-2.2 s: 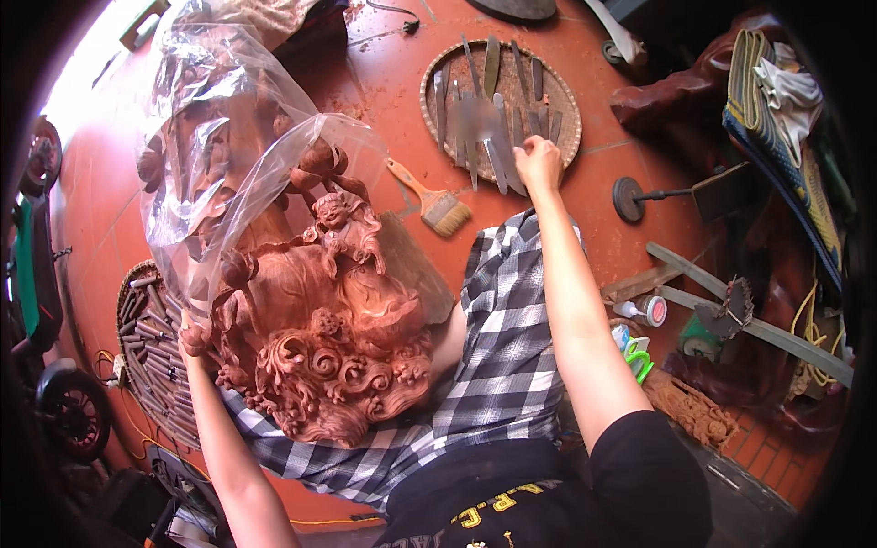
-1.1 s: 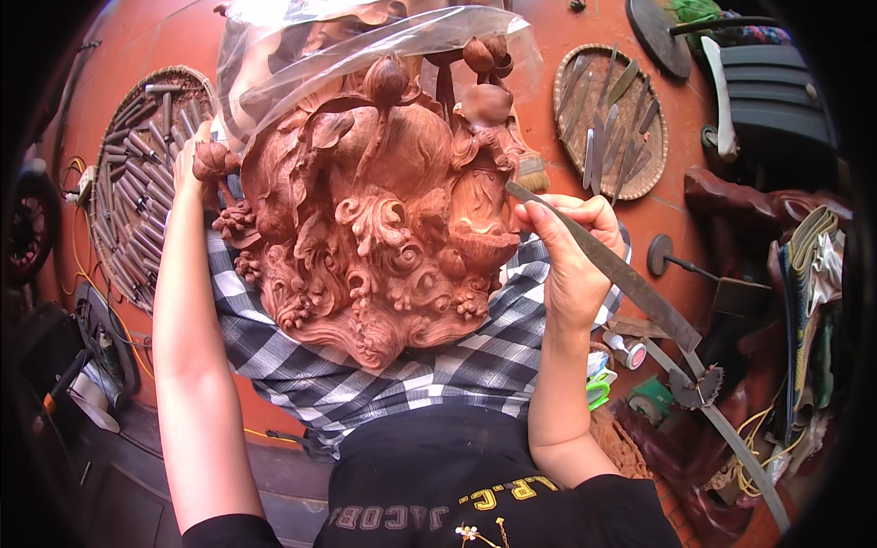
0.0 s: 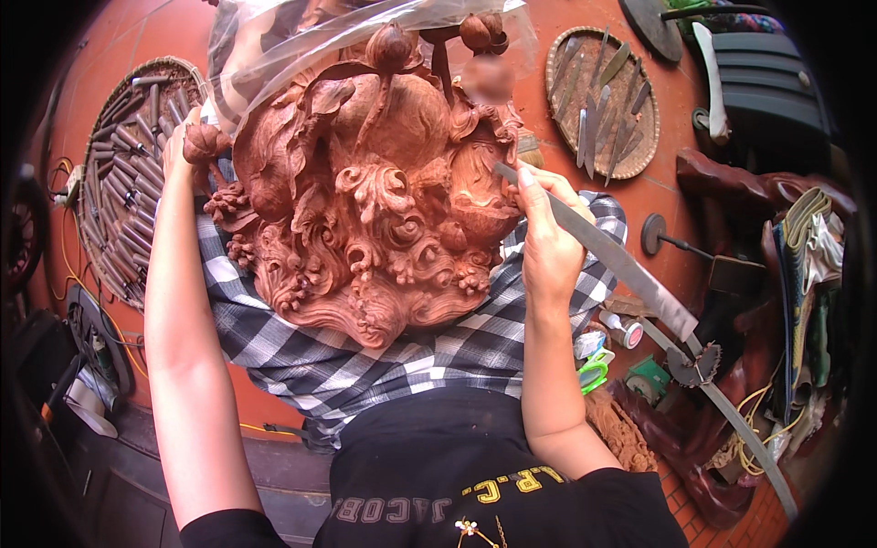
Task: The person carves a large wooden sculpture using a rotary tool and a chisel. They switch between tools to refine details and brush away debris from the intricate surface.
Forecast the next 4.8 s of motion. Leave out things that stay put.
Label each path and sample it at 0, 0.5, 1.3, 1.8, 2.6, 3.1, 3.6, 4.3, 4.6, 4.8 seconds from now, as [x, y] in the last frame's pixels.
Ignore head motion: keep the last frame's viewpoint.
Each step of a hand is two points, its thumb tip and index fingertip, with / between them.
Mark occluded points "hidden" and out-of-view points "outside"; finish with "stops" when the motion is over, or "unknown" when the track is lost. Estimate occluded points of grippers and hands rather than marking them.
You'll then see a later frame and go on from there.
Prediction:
long dark tapered chisel blade: [600, 247] [597, 246] [617, 277] [621, 284] [622, 278] [628, 251] [597, 219] [596, 194] stops
large carved wooden sculpture: [370, 148] [368, 145] hidden hidden hidden [375, 132] [370, 143] [374, 138] [373, 131] [376, 127]
right hand: [520, 172]/[514, 172] [517, 174]/[514, 176] [573, 216]/[558, 211] [598, 245]/[591, 234] [589, 242]/[597, 241] [572, 233]/[574, 222] [498, 213]/[501, 201] [494, 201]/[497, 192] stops

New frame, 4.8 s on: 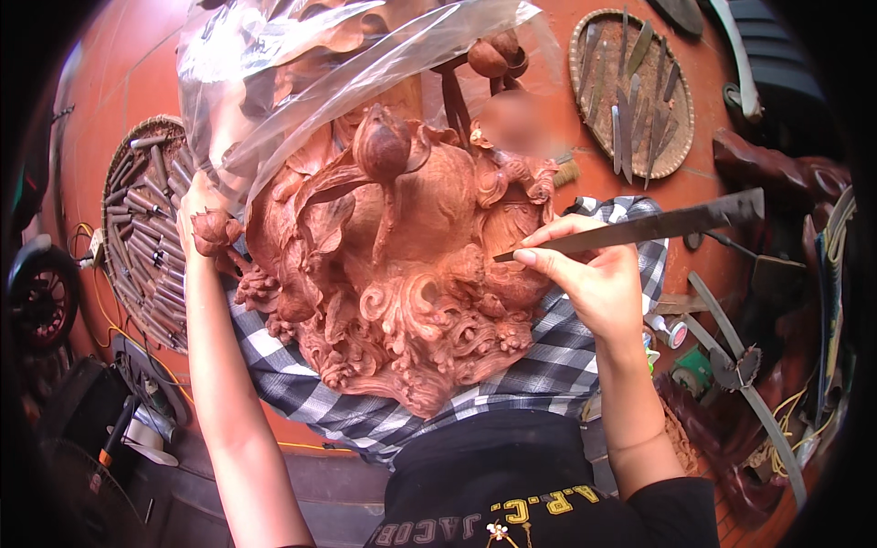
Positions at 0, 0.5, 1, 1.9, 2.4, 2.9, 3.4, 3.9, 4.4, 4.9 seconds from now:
long dark tapered chisel blade: [633, 230] [675, 293] [645, 335] [658, 148] [656, 139] stops
large carved wooden sculpture: [391, 212] [388, 197] [397, 190] [397, 199] stops
left hand: [242, 190]/[219, 177] [237, 190]/[220, 175] [228, 184]/[212, 169] [211, 239]/[197, 219] [211, 243]/[188, 245] [215, 235]/[193, 241] [231, 251]/[190, 244] [216, 257]/[186, 249] [224, 260]/[190, 255] [221, 264]/[187, 255]
right hand: [525, 253]/[529, 248] [606, 263]/[608, 244] [586, 289]/[592, 275] [620, 193]/[623, 186] [567, 130]/[586, 128] [577, 138]/[589, 136] [583, 153]/[584, 152] [571, 134]/[568, 135] [569, 137]/[567, 137] [598, 135]/[598, 135]

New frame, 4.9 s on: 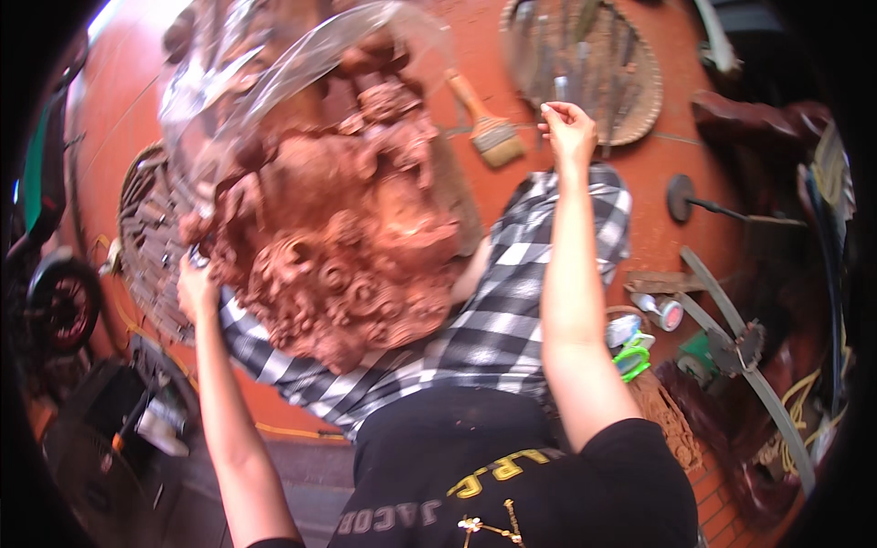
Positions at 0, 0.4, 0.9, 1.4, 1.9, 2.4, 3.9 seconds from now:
shiny round-ended steel blade: [560, 93] [560, 93] [572, 83] [449, 244] [395, 250] [368, 221] [388, 231]
large carved wooden sculpture: [322, 189] [322, 189] [322, 189] [322, 189] [298, 205] [294, 212] [274, 225]
left hand: [215, 256]/[189, 250] [214, 250]/[190, 246] [221, 236]/[192, 241] stops
right hand: [548, 107]/[550, 107] [581, 110]/[583, 112] [576, 101]/[579, 104] [509, 198]/[496, 174] [436, 195]/[450, 199] [422, 192]/[441, 191] [427, 190]/[447, 186]

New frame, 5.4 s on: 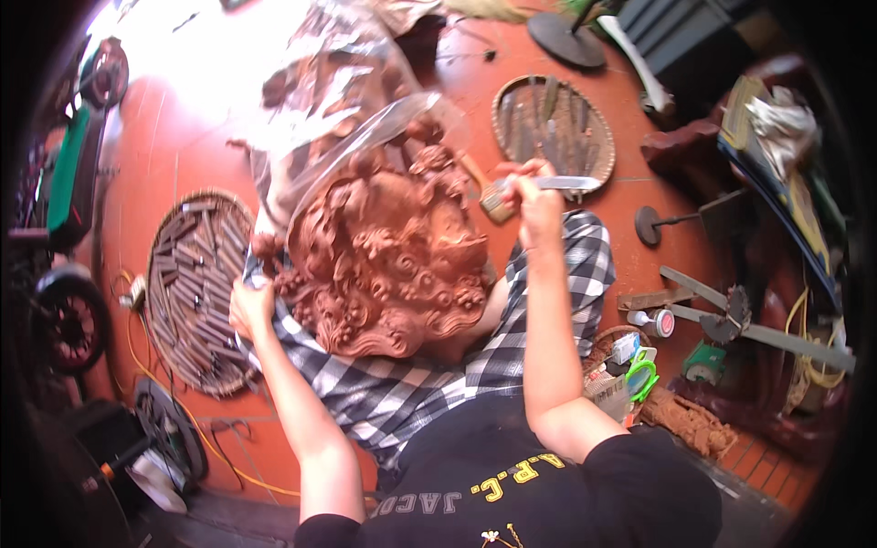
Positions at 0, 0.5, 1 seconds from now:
shiny round-ended steel blade: [551, 182] [548, 207] [520, 220]
right hand: [516, 174]/[525, 167] [524, 207]/[519, 200] [522, 205]/[516, 200]

